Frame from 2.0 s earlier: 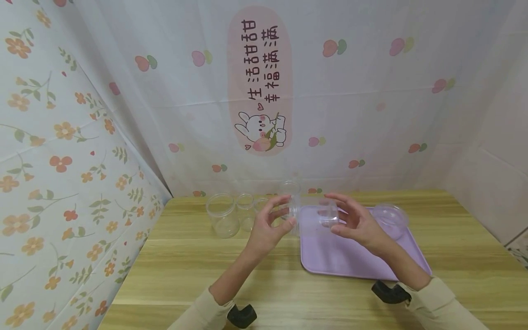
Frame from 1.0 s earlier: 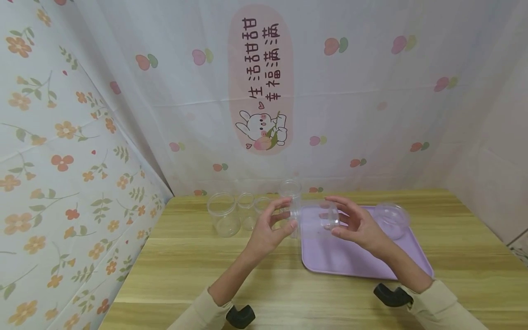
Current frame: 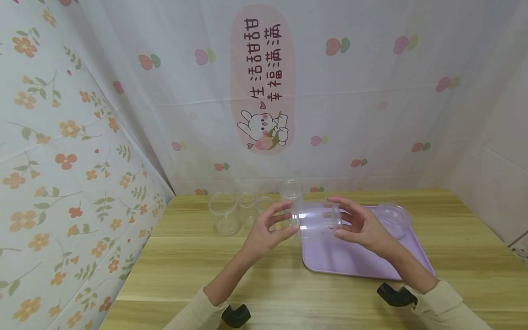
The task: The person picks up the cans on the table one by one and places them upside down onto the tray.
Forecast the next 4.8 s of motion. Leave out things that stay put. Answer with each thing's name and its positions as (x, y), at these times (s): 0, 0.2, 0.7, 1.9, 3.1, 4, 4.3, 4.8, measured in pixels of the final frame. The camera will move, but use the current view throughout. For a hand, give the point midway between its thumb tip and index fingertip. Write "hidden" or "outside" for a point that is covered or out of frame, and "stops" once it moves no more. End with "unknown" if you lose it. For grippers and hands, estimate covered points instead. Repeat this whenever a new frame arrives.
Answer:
wide clear plastic can: (317, 219) (320, 219) (327, 216) (344, 215) (357, 224) (372, 236) (378, 240) (388, 244)
left hand: (297, 217) (295, 216) (285, 222) (258, 226) (238, 217) (225, 205) (225, 200) (228, 198)
right hand: (335, 218) (339, 217) (346, 213) (366, 210) (376, 219) (385, 232) (388, 235) (394, 238)

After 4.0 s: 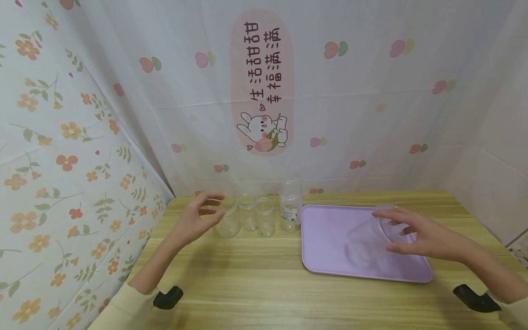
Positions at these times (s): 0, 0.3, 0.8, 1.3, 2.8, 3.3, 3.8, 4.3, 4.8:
wide clear plastic can: (371, 237) (376, 240) (386, 245) (393, 247) (406, 248) stops
right hand: (383, 232) (386, 236) (392, 239) (396, 241) (407, 244) (404, 246) (403, 245) (403, 244) (408, 229)

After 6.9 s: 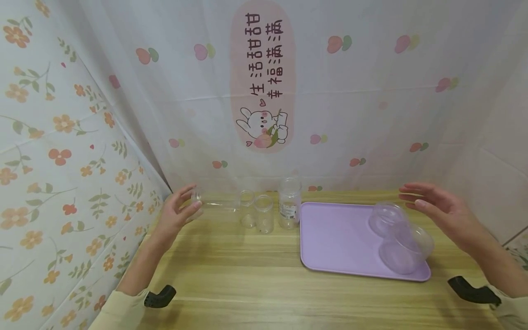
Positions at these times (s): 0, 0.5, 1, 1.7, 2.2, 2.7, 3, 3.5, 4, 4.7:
tall clear plastic can: (215, 197) (211, 195) (218, 197) (232, 198) (236, 198) (242, 199) (243, 198) (247, 198) (253, 198) (260, 198)
left hand: (198, 194) (192, 190) (201, 188) (214, 191) (218, 193) (223, 192) (225, 192) (229, 192) (235, 191) (242, 190)
right hand: (415, 196) (411, 194) (403, 191) (389, 190) (383, 191) (376, 192) (372, 193) (367, 192) unknown

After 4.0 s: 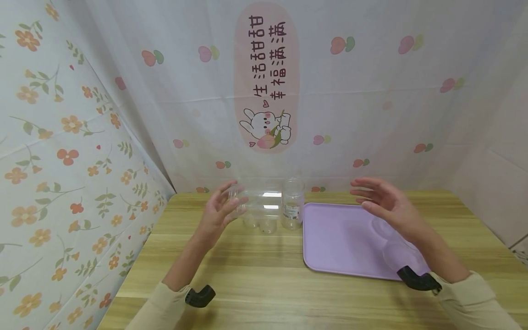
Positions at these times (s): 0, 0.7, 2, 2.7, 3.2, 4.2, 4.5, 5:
tall clear plastic can: (256, 198) (263, 198) (276, 199) (284, 200) (288, 201) (290, 204) stops
left hand: (238, 191) (245, 190) (257, 193) (264, 194) (268, 195) (271, 198) (270, 197) (266, 196)

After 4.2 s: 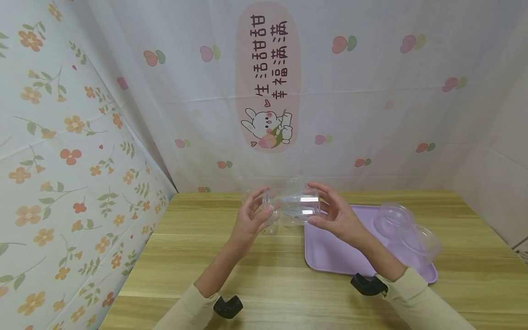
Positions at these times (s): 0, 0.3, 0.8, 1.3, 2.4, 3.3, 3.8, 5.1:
tall clear plastic can: (292, 204) (292, 202) (294, 201) (306, 198) (336, 194) (350, 193) (351, 198) (357, 209)
left hand: (272, 198) (271, 196) (268, 195) (255, 194) (234, 199) (231, 195) (233, 196) (240, 199)
right hand: (311, 203) (312, 201) (314, 198) (327, 195) (358, 191) (371, 190) (370, 191) (358, 198)

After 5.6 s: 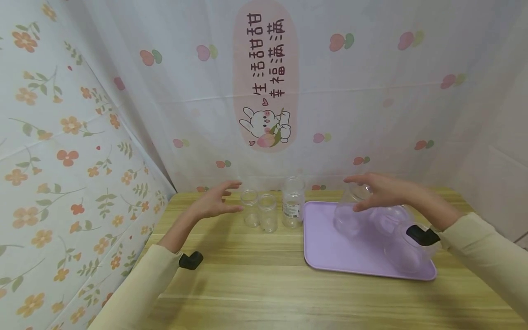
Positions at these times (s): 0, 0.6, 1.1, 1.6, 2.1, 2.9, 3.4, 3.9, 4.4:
slim clear plastic can: (250, 208) (250, 208) (250, 208) (250, 208) (251, 209) (248, 209) (241, 210) (231, 210) (223, 208)
left hand: (245, 196) (246, 197) (249, 197) (254, 200) (255, 199) (251, 201) (240, 201) (230, 200) (219, 201)
right hand: (352, 196) (349, 199) (352, 200) (353, 201) (355, 201) (354, 201) (355, 196) (358, 191) (363, 184)

